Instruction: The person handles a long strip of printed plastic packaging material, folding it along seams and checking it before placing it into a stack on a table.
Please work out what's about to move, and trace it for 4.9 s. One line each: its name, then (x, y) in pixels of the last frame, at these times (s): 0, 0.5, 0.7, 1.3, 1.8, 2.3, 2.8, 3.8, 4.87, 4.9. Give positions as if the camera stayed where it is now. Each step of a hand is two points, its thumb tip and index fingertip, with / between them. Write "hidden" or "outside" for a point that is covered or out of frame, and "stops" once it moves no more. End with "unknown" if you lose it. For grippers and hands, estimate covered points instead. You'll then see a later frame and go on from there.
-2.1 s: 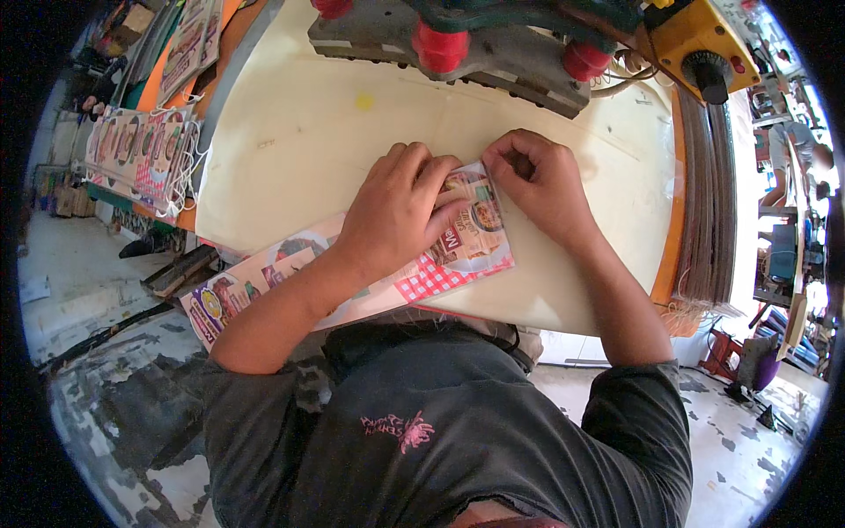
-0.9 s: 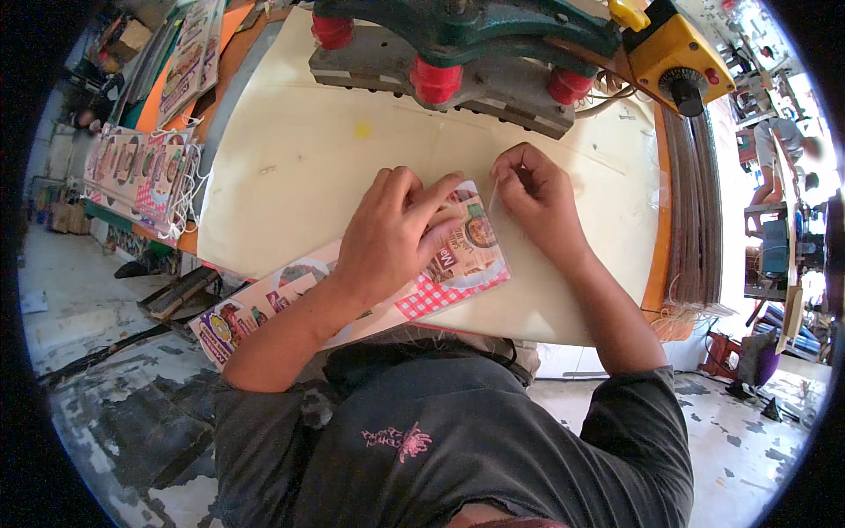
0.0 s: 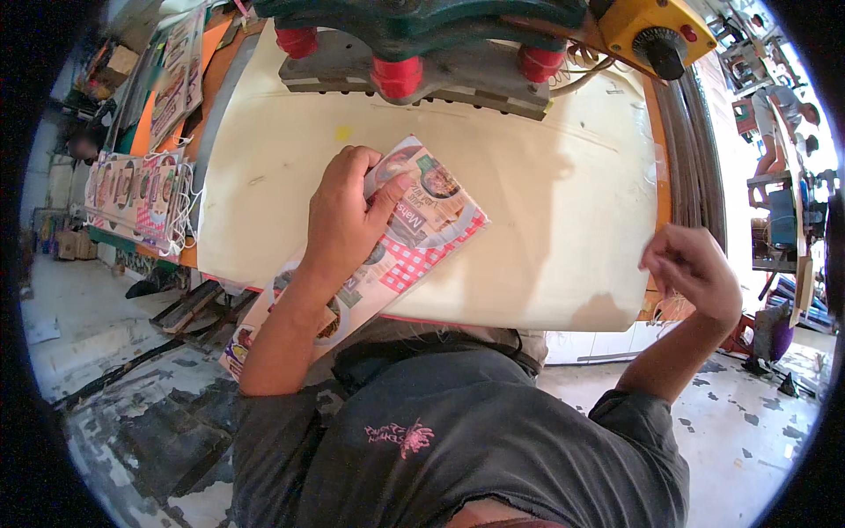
long printed Mahsuri sachet hanger strip: (359, 275) (338, 292) (339, 299) (382, 267) (306, 184) (222, 231) (259, 275) (324, 298) (250, 355) (247, 357)
left hand: (407, 179)/(379, 168) (475, 263)/(456, 232) (477, 282)/(471, 257) (491, 432)/(486, 405) (217, 255)/(222, 207) (157, 240)/(158, 212) (201, 253)/(214, 249) (415, 442)/(441, 412) (247, 336)/(235, 291) (244, 339)/(233, 291)
right hand: (648, 266)/(649, 270) (532, 267)/(542, 229) (489, 319)/(484, 274) (643, 215)/(623, 198) (589, 220)/(564, 193) (529, 230)/(518, 223) (521, 227)/(510, 226) (519, 222)/(493, 228) (497, 246)/(494, 289) (498, 249)/(498, 289)

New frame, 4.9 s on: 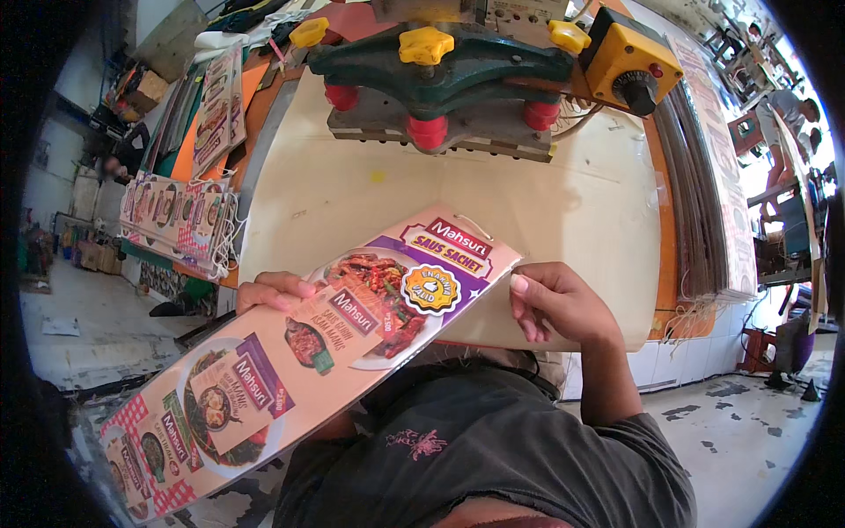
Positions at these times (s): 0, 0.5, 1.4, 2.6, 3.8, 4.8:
long printed Mahsuri sachet hanger strip: (291, 360) (278, 376) (342, 337) (409, 330) (407, 321) (418, 320)
left hand: (289, 345)/(282, 304) (274, 357)/(259, 319) (348, 320)/(318, 283) (395, 301)/(385, 284) (394, 303)/(383, 282) (404, 314)/(389, 281)
right hand: (516, 275)/(518, 312) (483, 287)/(472, 255) (463, 253)/(447, 237) (483, 249)/(472, 218) (484, 250)/(466, 211) (487, 244)/(467, 210)

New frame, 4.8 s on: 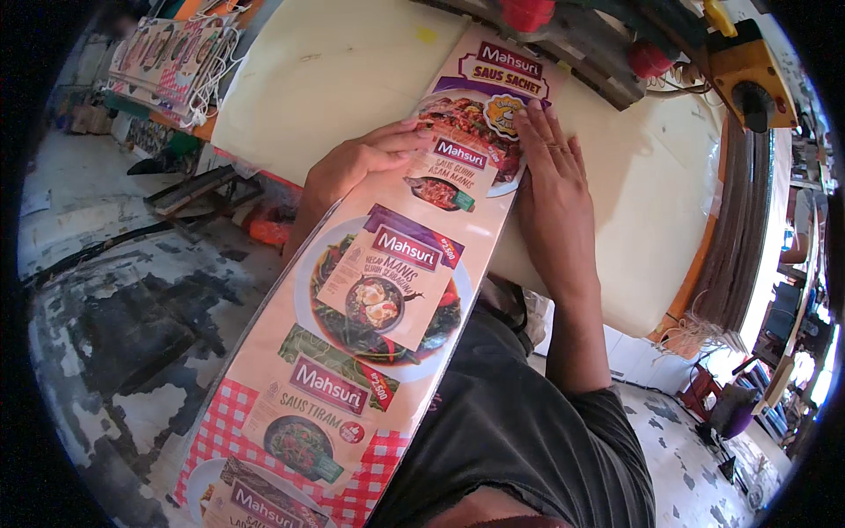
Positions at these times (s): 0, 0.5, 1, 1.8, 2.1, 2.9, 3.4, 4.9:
long printed Mahsuri sachet hanger strip: (422, 222) (416, 220) (415, 222) (417, 222) (417, 222) (416, 220) (351, 223) (265, 206)
left hand: (406, 208)/(402, 163) (407, 188)/(402, 164) (406, 195)/(400, 166) (403, 213)/(403, 162) (404, 204)/(405, 162) (403, 217)/(403, 162) (340, 187)/(329, 147) (244, 118)/(242, 163)
right hand: (532, 161)/(524, 114) (534, 165)/(525, 116) (528, 164)/(523, 112) (528, 163)/(525, 113) (531, 164)/(525, 113) (532, 169)/(524, 114) (491, 199)/(502, 143) (537, 172)/(534, 169)

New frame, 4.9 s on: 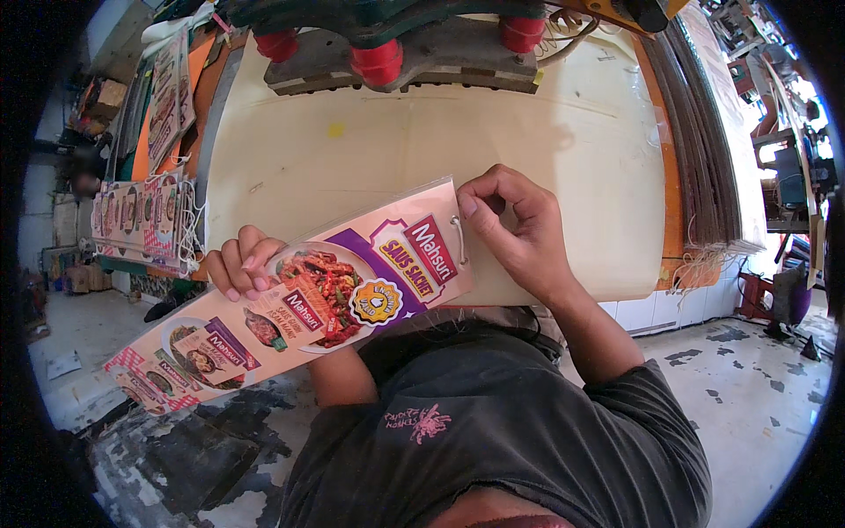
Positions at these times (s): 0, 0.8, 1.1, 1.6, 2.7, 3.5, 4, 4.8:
long printed Mahsuri sachet hanger strip: (264, 330) (306, 362) (312, 377) (304, 368) (310, 370) (295, 362) (245, 346) (255, 335)
left hand: (222, 268)/(236, 301) (181, 334)/(257, 355) (185, 359)/(265, 376) (187, 334)/(259, 358) (184, 350)/(264, 369) (179, 316)/(232, 353) (189, 293)/(202, 304) (194, 284)/(206, 293)
right hand: (468, 205)/(466, 203) (478, 197)/(489, 197) (474, 195)/(484, 192) (482, 186)/(474, 189) (490, 187)/(494, 177) (617, 169)/(597, 181) (660, 166)/(644, 174) (528, 285)/(509, 241)

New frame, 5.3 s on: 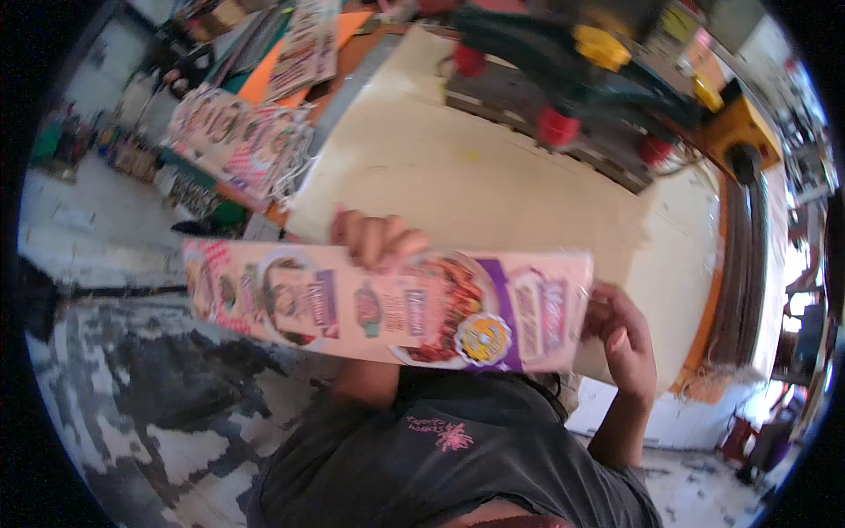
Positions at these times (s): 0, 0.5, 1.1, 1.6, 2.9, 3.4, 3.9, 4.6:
long printed Mahsuri sachet hanger strip: (367, 306) (394, 245) (252, 144) (233, 140) (222, 135) stops
left hand: (342, 205)/(347, 262) (337, 243)/(395, 182) (225, 207)/(209, 162) (238, 141)/(217, 121) outside (501, 509)/(525, 490) (464, 267)/(476, 230) (461, 264)/(474, 227)
right hand: (617, 331)/(582, 302) (604, 303)/(591, 283) (554, 291)/(550, 265) (536, 302)/(529, 288) (525, 305)/(513, 293) (527, 305)/(513, 292) (540, 313)/(541, 294) (652, 203)/(669, 178)

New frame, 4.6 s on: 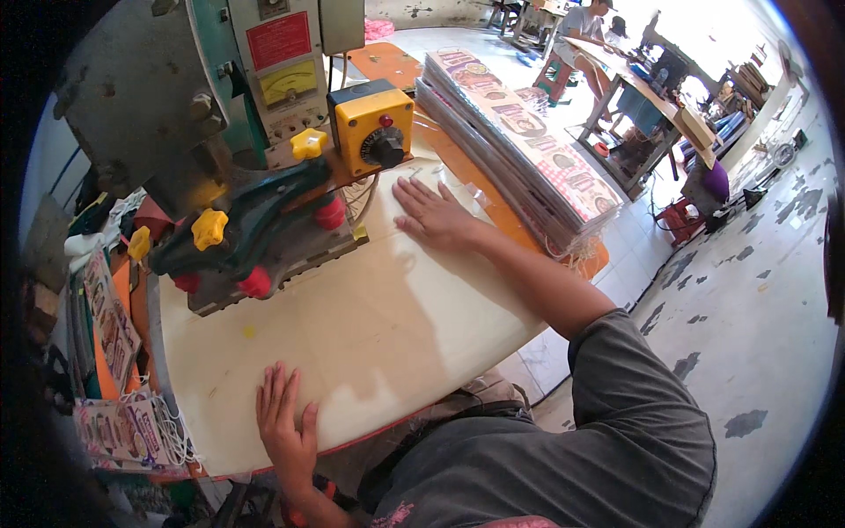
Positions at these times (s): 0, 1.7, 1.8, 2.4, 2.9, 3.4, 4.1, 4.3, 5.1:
long printed Mahsuri sachet hanger strip: (110, 317) (106, 309) (106, 310) (104, 294) (75, 342) (91, 406) (102, 412) (111, 396) (138, 422)
left hand: (312, 404)/(296, 374) (135, 346)/(103, 346) (136, 346)/(103, 347) (113, 330)/(107, 335) (97, 367)/(97, 366) (165, 411)/(142, 396) (184, 415)/(159, 404) (197, 397)/(172, 387) (245, 416)/(210, 411)

